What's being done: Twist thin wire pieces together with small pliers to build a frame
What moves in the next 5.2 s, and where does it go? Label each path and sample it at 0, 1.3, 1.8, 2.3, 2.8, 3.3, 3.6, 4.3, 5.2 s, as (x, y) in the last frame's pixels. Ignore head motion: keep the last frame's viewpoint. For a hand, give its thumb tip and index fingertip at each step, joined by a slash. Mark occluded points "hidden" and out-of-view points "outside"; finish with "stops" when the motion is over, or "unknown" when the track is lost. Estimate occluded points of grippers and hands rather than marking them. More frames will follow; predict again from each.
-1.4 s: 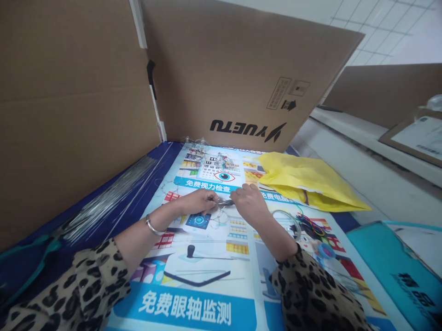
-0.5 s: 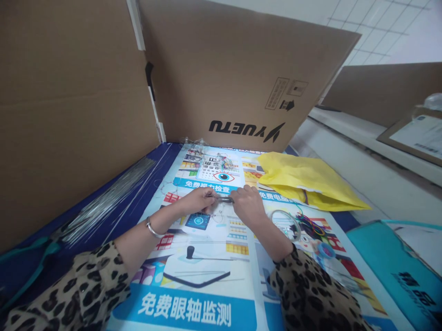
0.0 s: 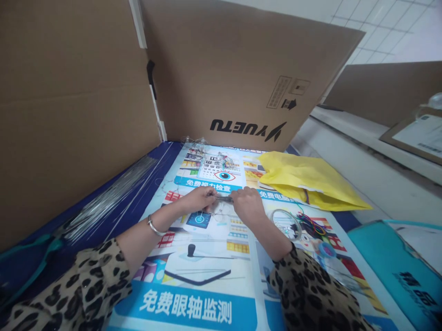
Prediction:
small pliers with yellow handles: (227, 199) (230, 199) (231, 197) (231, 195) (232, 195) (236, 194) (227, 201) (242, 192) (235, 192)
short thin wire piece: hidden hidden hidden hidden hidden (206, 233) (207, 220) (228, 197) (226, 193)
left hand: (216, 200)/(218, 200) (211, 192)/(213, 195) (212, 192)/(213, 189) (211, 206)/(209, 210) (203, 234)/(199, 236) (198, 231)/(195, 235) (199, 222)/(199, 228) (219, 195)/(221, 202) (219, 195)/(219, 197)
right hand: (236, 199)/(235, 200) (240, 200)/(236, 196) (239, 200)/(234, 191) (238, 199)/(235, 190) (237, 198)/(234, 192) (236, 196)/(231, 189) (219, 203)/(220, 208) (234, 202)/(233, 203) (234, 195)/(234, 197)

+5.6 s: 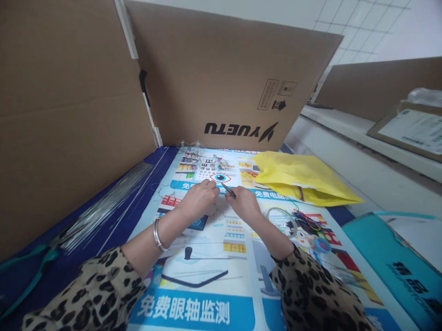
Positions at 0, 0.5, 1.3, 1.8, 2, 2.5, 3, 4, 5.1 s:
small pliers with yellow handles: (231, 192) (237, 188) (239, 186) (242, 187) (241, 188) (242, 188) (241, 189) (237, 189) (227, 193)
left hand: (212, 197)/(213, 197) (209, 195)/(212, 195) (213, 188)/(215, 189) (218, 187)/(218, 188) (219, 187)/(217, 187) (220, 187)/(218, 188) (221, 187)/(218, 188) (220, 187)/(220, 188) (214, 180)/(214, 183)

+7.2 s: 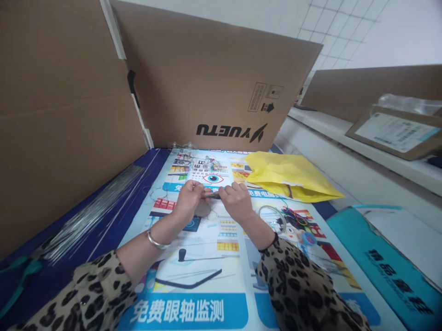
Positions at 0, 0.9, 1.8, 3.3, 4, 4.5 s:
small pliers with yellow handles: (216, 195) (219, 196) (215, 199) (214, 201) stops
left hand: (205, 185)/(202, 187) (211, 188)/(210, 188) (207, 188)/(204, 195) (209, 187)/(204, 196) (211, 196)/(211, 201) (206, 192)/(208, 196)
right hand: (223, 192)/(222, 192) (225, 198)/(224, 199) (218, 195)/(219, 192) (220, 198)/(219, 199) (217, 210)/(221, 209) (217, 205)/(222, 205)

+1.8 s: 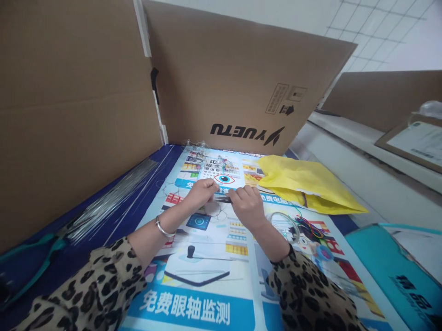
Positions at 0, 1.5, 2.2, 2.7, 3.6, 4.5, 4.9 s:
left hand: (219, 187)/(216, 194) (221, 187)/(215, 196) (223, 197)/(222, 201) (218, 191)/(219, 195) (219, 188)/(219, 189) (210, 188)/(212, 187) (212, 195)/(210, 195)
right hand: (230, 196)/(230, 193) (231, 199)/(230, 200) (226, 211)/(231, 210) (227, 206)/(231, 207) (229, 198)/(232, 201) (240, 197)/(239, 198) (240, 196)/(238, 197)

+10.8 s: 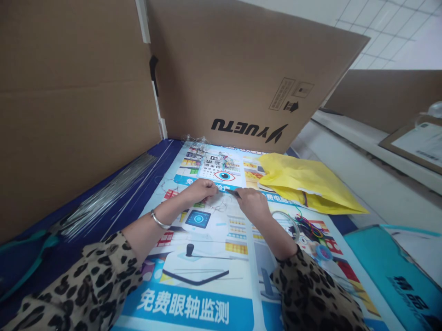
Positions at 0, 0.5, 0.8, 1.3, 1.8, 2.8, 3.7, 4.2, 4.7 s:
small pliers with yellow handles: (234, 193) (231, 194) (231, 194) (231, 194) (229, 195) (228, 197) (228, 199) (228, 200) (225, 204)
thin wire frame: (215, 200) (216, 202) (216, 202) (216, 202) (215, 203) (216, 204) (215, 205) (215, 206) (215, 209)
left hand: (218, 193)/(215, 196) (218, 194)/(216, 198) (219, 194)/(217, 199) (220, 196)/(218, 199) (220, 196)/(217, 200) (219, 198)/(216, 202) (218, 199)/(216, 201) (219, 201)/(213, 203) (215, 207)/(211, 208)
right hand: (239, 195)/(237, 193) (239, 193)/(236, 189) (239, 193)/(236, 190) (238, 194)/(237, 192) (236, 195)/(234, 193) (236, 196)/(235, 197) (237, 199)/(236, 201) (236, 198)/(235, 199) (232, 198)/(232, 200)

